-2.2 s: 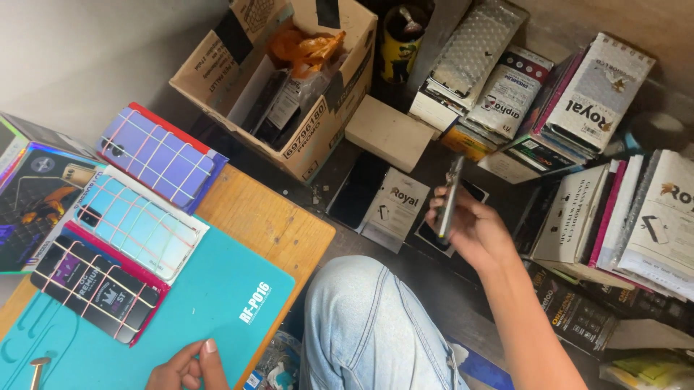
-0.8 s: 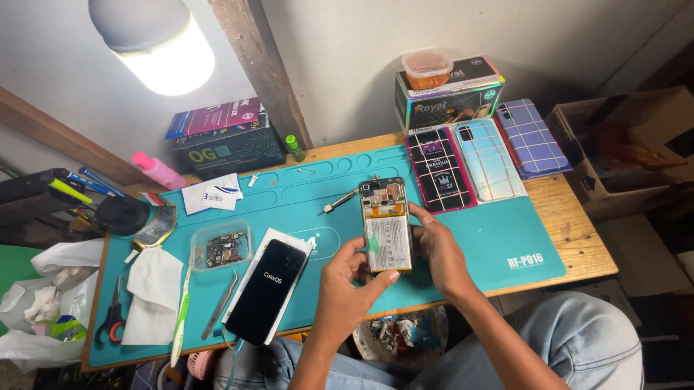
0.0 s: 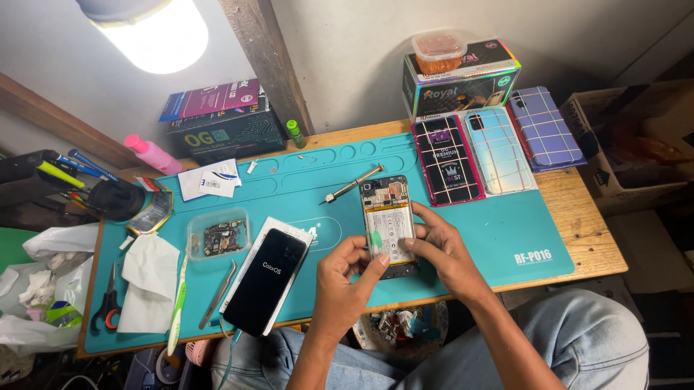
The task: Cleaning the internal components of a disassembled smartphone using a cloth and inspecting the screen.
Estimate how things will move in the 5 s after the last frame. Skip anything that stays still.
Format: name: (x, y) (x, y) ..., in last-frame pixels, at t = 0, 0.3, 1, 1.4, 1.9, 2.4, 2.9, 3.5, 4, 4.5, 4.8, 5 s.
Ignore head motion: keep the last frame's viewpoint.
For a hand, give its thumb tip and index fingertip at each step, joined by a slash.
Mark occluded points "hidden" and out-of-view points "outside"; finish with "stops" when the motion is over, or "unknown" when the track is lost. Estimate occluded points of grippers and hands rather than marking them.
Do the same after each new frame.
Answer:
opened smartphone with exposed battery: (388, 226) (382, 227) (390, 251) (393, 253) (397, 256) (399, 258) (389, 253) (390, 258) (392, 262) (392, 255) (408, 344) (407, 330)
left hand: (386, 256)/(383, 247) (379, 257)/(376, 246) (379, 257)/(378, 245) (383, 260)/(382, 245) (387, 263)/(380, 244) (388, 263)/(382, 245) (376, 254)/(380, 243) (379, 249)/(368, 227) (358, 217)/(371, 233) (393, 235)/(377, 213) (347, 237)/(357, 222) (352, 237)/(362, 226)
right hand: (406, 238)/(397, 198) (421, 217)/(410, 210) (407, 232)/(404, 223) (405, 231)/(410, 230) (407, 233)/(410, 229) (410, 237)/(410, 228) (395, 247)/(397, 221) (396, 249)/(391, 233) (395, 255)/(384, 232) (397, 247)/(390, 227) (423, 322)/(419, 289) (443, 384)/(440, 360)

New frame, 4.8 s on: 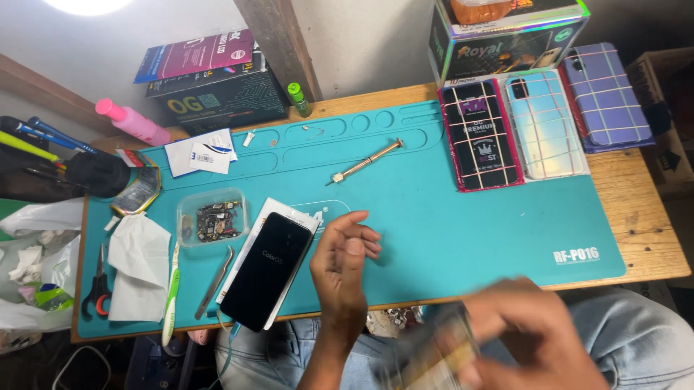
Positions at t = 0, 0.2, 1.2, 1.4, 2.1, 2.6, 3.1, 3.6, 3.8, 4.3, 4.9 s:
opened smartphone with exposed battery: (425, 358) (425, 343) (422, 260) (428, 265) (425, 276) (421, 273) (424, 254) (425, 247) (426, 247) (427, 252) (414, 341)
white cleaning cloth: (139, 268) (139, 268) (139, 268) (139, 268) (139, 268) (139, 268) (139, 268) (86, 283) (70, 322) (330, 349) (358, 359)
left hand: (358, 242)/(370, 219) (364, 240)/(376, 224) (416, 250)/(415, 236) (422, 247)/(424, 239) (422, 255)/(424, 249) (411, 262)/(412, 250) (120, 269)/(79, 261) (48, 285)/(25, 295) (41, 305)/(31, 295) (330, 323)/(329, 325) (354, 335)/(357, 317)
right hand: (443, 333)/(439, 294) (455, 379)/(452, 354) (424, 253)/(416, 223) (426, 253)/(417, 220) (424, 262)/(414, 231) (424, 259)/(413, 230) (427, 250)/(429, 213) (428, 242)/(435, 207) (428, 242)/(436, 206) (431, 246)/(432, 211) (412, 335)/(400, 290)

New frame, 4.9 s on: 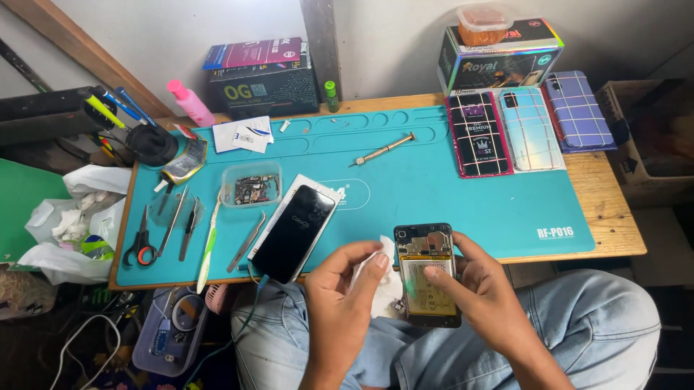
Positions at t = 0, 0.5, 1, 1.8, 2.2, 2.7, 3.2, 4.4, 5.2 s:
opened smartphone with exposed battery: (427, 275) (426, 304) (432, 306) (433, 309) (434, 306) (429, 306) (428, 279) (418, 257) (431, 263)
white cleaning cloth: (383, 284) (371, 292) (349, 303) (373, 289) (373, 296) (390, 286) (382, 304) (383, 317) (381, 296)
left hand: (383, 256)/(384, 248) (386, 278)/(387, 269) (341, 260)/(358, 253) (370, 261)/(369, 257) (380, 265)/(381, 262) (405, 260)/(411, 259) (405, 279)/(397, 257) (400, 256)/(404, 264) (381, 257)/(392, 243)
right hand: (427, 267)/(416, 238) (415, 302)/(399, 274) (429, 299)/(417, 261) (430, 300)/(414, 266) (434, 296)/(417, 262) (423, 295)/(407, 270) (436, 278)/(435, 228) (426, 261)/(414, 224) (433, 253)/(431, 231)

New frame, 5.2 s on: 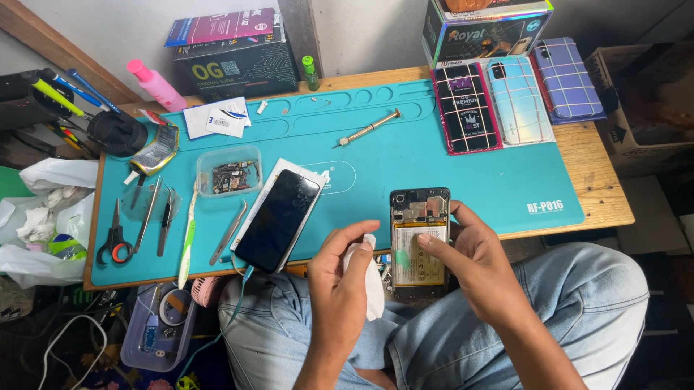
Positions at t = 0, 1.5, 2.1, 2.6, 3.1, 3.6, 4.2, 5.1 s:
opened smartphone with exposed battery: (420, 244) (417, 181) stops
white cleaning cloth: (369, 282) (380, 227) (385, 225) (385, 216) (386, 216) (387, 217) (383, 217) (357, 251)
left hand: (367, 242)/(379, 226) (385, 226)/(378, 215) (305, 255)/(309, 256) (295, 243)/(271, 231) (300, 243)/(265, 225) (285, 231)/(263, 213) (262, 252)/(249, 238) (367, 247)/(353, 220)
right hand: (422, 234)/(419, 212) (410, 195)/(405, 196) (411, 188)/(409, 187) (413, 181)/(414, 176) (411, 184)/(411, 180) (411, 187)/(411, 180) (407, 184)/(408, 177) (397, 190)/(397, 198)

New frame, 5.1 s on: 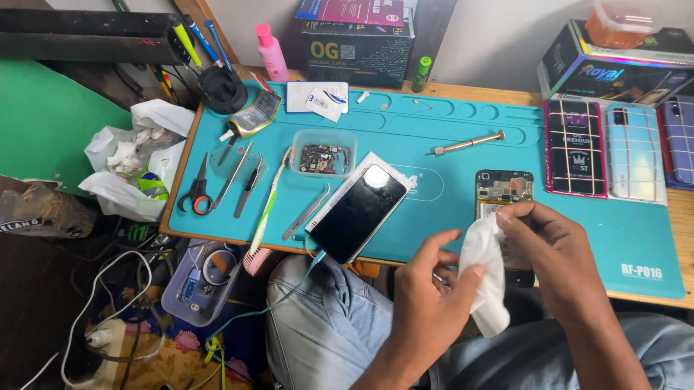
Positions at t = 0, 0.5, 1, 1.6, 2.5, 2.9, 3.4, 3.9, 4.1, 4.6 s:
opened smartphone with exposed battery: (505, 217) (515, 222) (484, 219) stops
white cleaning cloth: (484, 271) (468, 269) stops
black smartphone with working screen: (358, 213) (358, 213) (366, 205) (359, 201) (275, 238) (275, 237) (272, 235) (290, 237) (294, 237) (308, 223)
left hand: (475, 267)/(456, 233) (451, 228)/(454, 217) (371, 235)/(339, 192) (361, 241)/(332, 186) (274, 270)/(237, 206) (273, 272)/(235, 206) (276, 270)/(222, 206) (247, 272)/(233, 216) (239, 266)/(240, 217) (226, 273)/(212, 235)
right hand: (506, 214)/(503, 222) (525, 224)/(549, 179) (486, 222)/(509, 189) (411, 223)/(416, 188) (284, 252)/(283, 229) (283, 252)/(281, 231) (292, 243)/(287, 225) (311, 222)/(286, 209) (312, 220)/(282, 213) (325, 210)/(293, 202)

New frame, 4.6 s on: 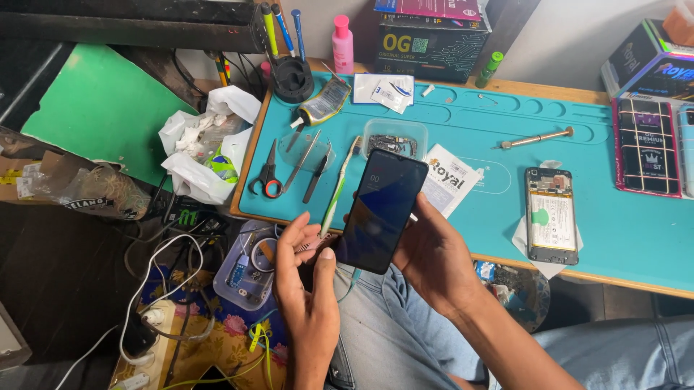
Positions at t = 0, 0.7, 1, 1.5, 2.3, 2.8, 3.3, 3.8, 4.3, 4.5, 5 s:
black smartphone with working screen: (382, 211) (390, 203) (399, 206) (400, 203) (394, 210) (414, 198) (409, 203) (418, 208) (436, 195) (443, 193) (446, 196)
left hand: (325, 252)/(308, 215) (351, 270)/(365, 278) (343, 270)/(368, 275) (393, 282)/(382, 239) (335, 237)/(320, 195) (350, 275)/(347, 253) (395, 255)/(347, 205) (427, 245)/(390, 172) (431, 232)/(419, 173) (440, 227)/(428, 171) (442, 224)/(432, 176)
right hand: (417, 196)/(378, 188) (431, 190)/(388, 177) (438, 190)/(392, 171) (440, 194)/(390, 176) (439, 198)/(385, 178) (457, 192)/(411, 165) (450, 199)/(401, 175) (448, 211)/(413, 198) (616, 245)/(575, 216) (663, 242)/(614, 220) outside/(673, 214)

